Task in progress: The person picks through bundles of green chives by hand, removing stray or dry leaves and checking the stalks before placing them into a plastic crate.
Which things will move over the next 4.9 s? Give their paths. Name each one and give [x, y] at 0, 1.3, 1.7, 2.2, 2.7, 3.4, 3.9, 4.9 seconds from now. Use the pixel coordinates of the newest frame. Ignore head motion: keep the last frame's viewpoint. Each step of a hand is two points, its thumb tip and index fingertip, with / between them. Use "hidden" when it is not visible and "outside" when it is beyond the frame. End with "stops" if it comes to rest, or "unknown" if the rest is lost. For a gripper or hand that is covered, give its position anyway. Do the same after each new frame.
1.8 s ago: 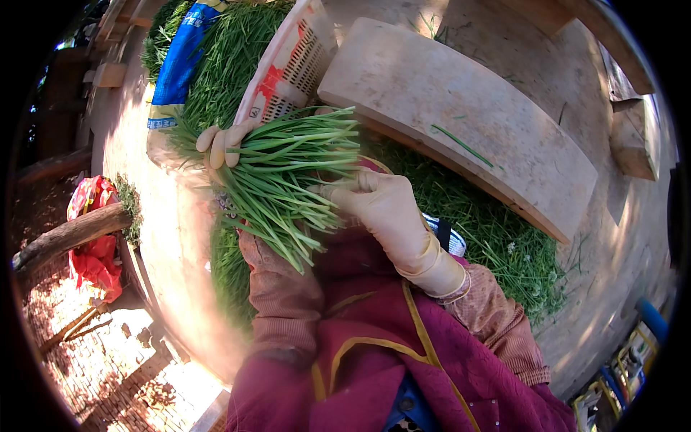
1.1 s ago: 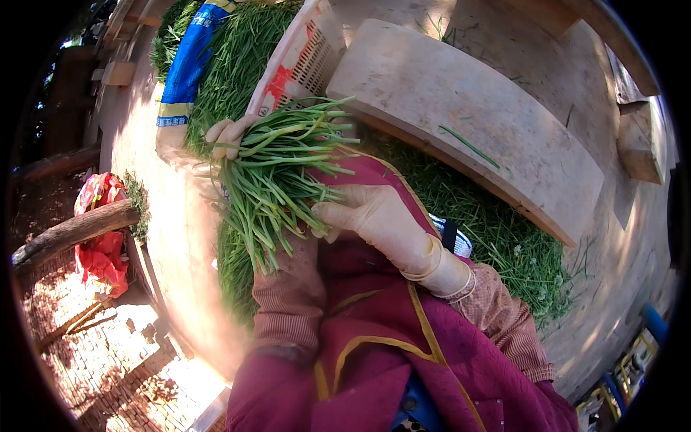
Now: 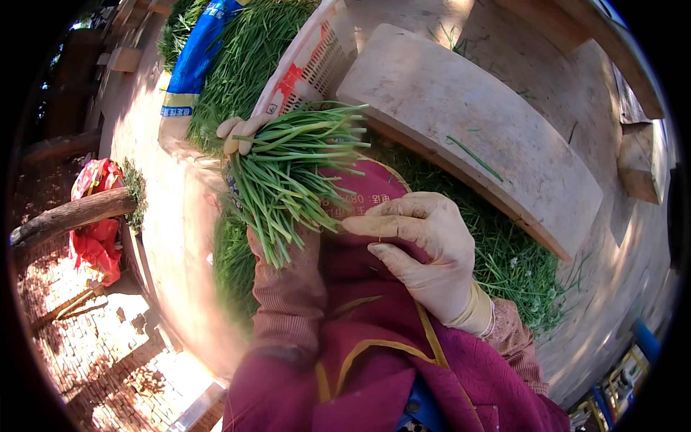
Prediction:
bunch of green chives: [283, 167] [292, 146] [290, 139] [292, 143] [290, 146] [305, 152] [305, 155] [269, 159]
left hand: [229, 149]/[227, 137] [231, 131]/[222, 116] [228, 125]/[222, 107] [229, 130]/[221, 118] [225, 129]/[221, 115] [240, 125]/[244, 119] [236, 126]/[240, 123] [212, 125]/[206, 121]
right hand: [372, 253]/[355, 226] [391, 232]/[376, 213] [334, 197]/[306, 203] [347, 225]/[328, 234] [361, 213]/[351, 183] [358, 196]/[358, 174] [361, 207]/[355, 199] [365, 228]/[361, 194]

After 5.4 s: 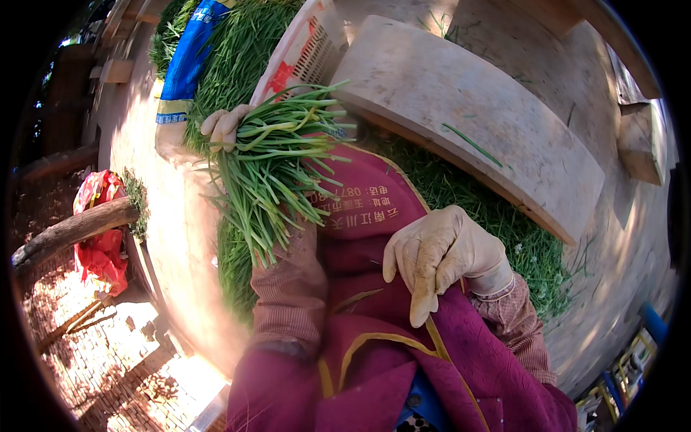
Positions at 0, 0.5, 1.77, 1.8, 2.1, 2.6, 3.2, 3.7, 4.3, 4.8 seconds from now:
bunch of green chives: [262, 160] [267, 159] [273, 185] [277, 191] [322, 180] [347, 168] [404, 152] [441, 147] [459, 119] [474, 141]
few loose chive leaves: hidden hidden [483, 149] [482, 148] [464, 142] hidden hidden hidden hidden hidden
chive stalk with white flower: hidden hidden hidden hidden [239, 91] [254, 78] [327, 46] [414, 26] [490, 9] hidden
left hand: [210, 136]/[205, 130] [214, 131]/[210, 126] [222, 139]/[221, 135] [225, 139]/[225, 134] [273, 132]/[286, 117] [319, 110]/[328, 97] [405, 96]/[409, 86] [388, 46]/[400, 52] [437, 204]/[432, 173] [337, 192]/[365, 178]
right hand: [413, 272]/[395, 272] [350, 320]/[350, 328] [501, 176]/[484, 172] [502, 175]/[484, 170] [479, 160]/[459, 156] [478, 189]/[478, 148] [415, 160]/[391, 172] [443, 153]/[417, 152] [444, 121]/[433, 125] [471, 133]/[454, 130]

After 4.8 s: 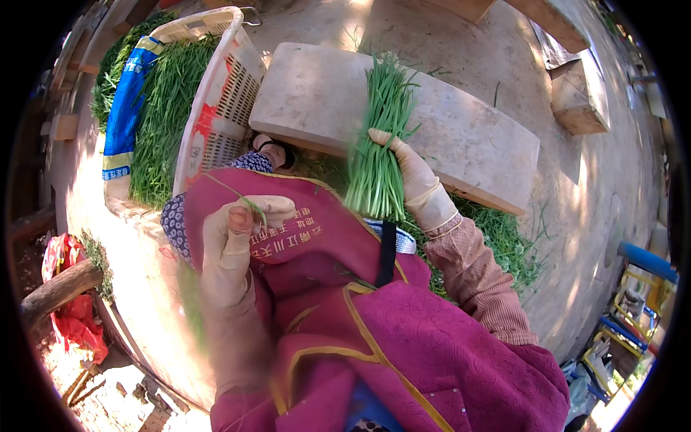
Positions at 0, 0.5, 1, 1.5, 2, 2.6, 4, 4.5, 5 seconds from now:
bunch of green chives: [381, 140] [353, 149] [332, 148] [301, 211] [295, 225] [294, 222] [284, 222] stops
chive stalk with white flower: hidden hidden hidden hidden hidden [307, 114] [290, 123] [282, 120] [283, 119]
left hand: [242, 219]/[273, 201] [308, 212]/[282, 159] [360, 225]/[346, 182] [297, 291]/[315, 248] [305, 305]/[312, 267] [310, 304]/[309, 277] [290, 310]/[297, 273] [283, 312]/[295, 275] [283, 313]/[296, 276]
right hand: [376, 134]/[360, 136] [350, 146]/[329, 152] [324, 163]/[315, 166] [418, 173]/[405, 165] [323, 245]/[308, 200] [327, 226]/[317, 224] [339, 216]/[338, 209] [375, 189]/[371, 168] [329, 223]/[330, 205]

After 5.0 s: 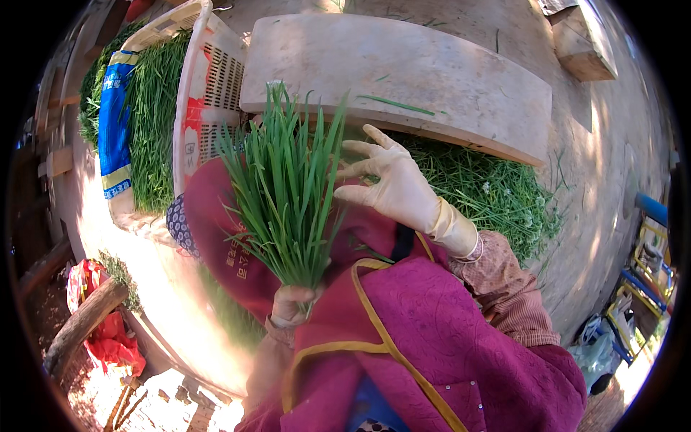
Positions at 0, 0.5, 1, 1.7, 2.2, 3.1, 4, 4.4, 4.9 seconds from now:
bunch of green chives: [289, 200] [287, 197] [289, 199] [305, 206] [310, 203] [320, 201] [320, 203] [330, 199] [305, 216]
chive stalk with white flower: [275, 94] [272, 95] [273, 95] [285, 101] [290, 100] hidden [301, 104] [301, 107] [319, 112]
left hand: [306, 297]/[315, 255] [304, 295]/[316, 256] [306, 295]/[317, 254] [329, 287]/[327, 255] [337, 285]/[331, 258] [340, 287]/[336, 252] [345, 285]/[337, 247] [346, 281]/[336, 243] [308, 312]/[304, 282]
right hand: [341, 197]/[340, 177] [353, 183]/[344, 165] [331, 209]/[330, 204] [364, 175]/[334, 168] [310, 178]/[276, 158] [291, 188]/[271, 152] [323, 246]/[311, 217] [350, 120]/[365, 126] [390, 118]/[369, 105]

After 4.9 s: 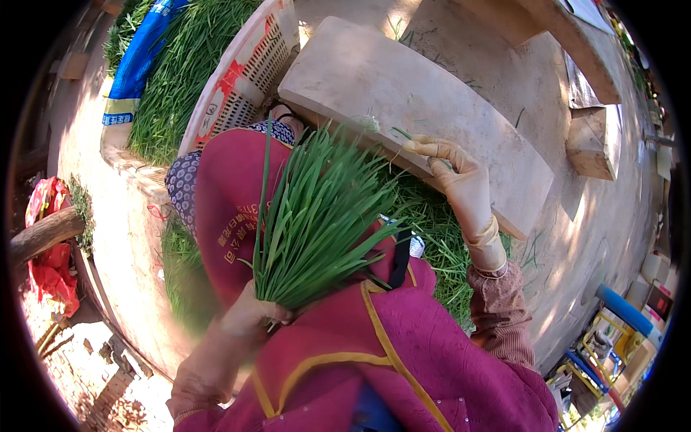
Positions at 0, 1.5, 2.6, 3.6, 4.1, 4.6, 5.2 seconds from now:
bunch of green chives: [315, 221] [302, 237] [299, 237] [298, 235] [299, 234] [295, 233] [301, 234]
chive stalk with white flower: [366, 131] [349, 139] [343, 136] [336, 134] [339, 135] [338, 135] [344, 134]
left hand: [291, 316]/[293, 285] [273, 324]/[285, 283] [279, 315]/[286, 278] [280, 317]/[288, 280] [279, 319]/[286, 282] [276, 320]/[284, 280] [283, 319]/[288, 273]
right hand: [430, 162]/[417, 144] [414, 167]/[416, 175] [421, 196]/[420, 192] [444, 237]/[437, 212] [436, 221]/[432, 215] [373, 215]/[370, 198] [372, 134]/[373, 125]

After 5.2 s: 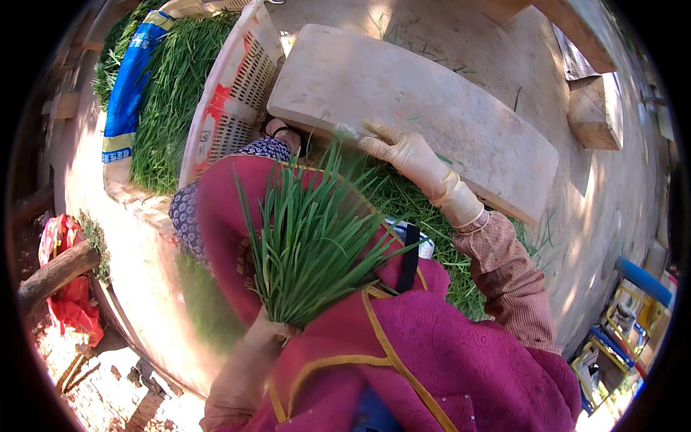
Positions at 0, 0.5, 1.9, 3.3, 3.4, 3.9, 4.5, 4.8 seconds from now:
chive stalk with white flower: [338, 144] [432, 167] hidden hidden hidden hidden hidden hidden
left hand: [299, 333]/[300, 288] [280, 346]/[286, 298] stops
right hand: [364, 142]/[365, 131] [470, 134]/[456, 126] [368, 239]/[372, 238] [346, 245]/[339, 220] [344, 247]/[338, 226] [338, 226]/[340, 220] [384, 239]/[378, 223] [371, 234]/[375, 230]

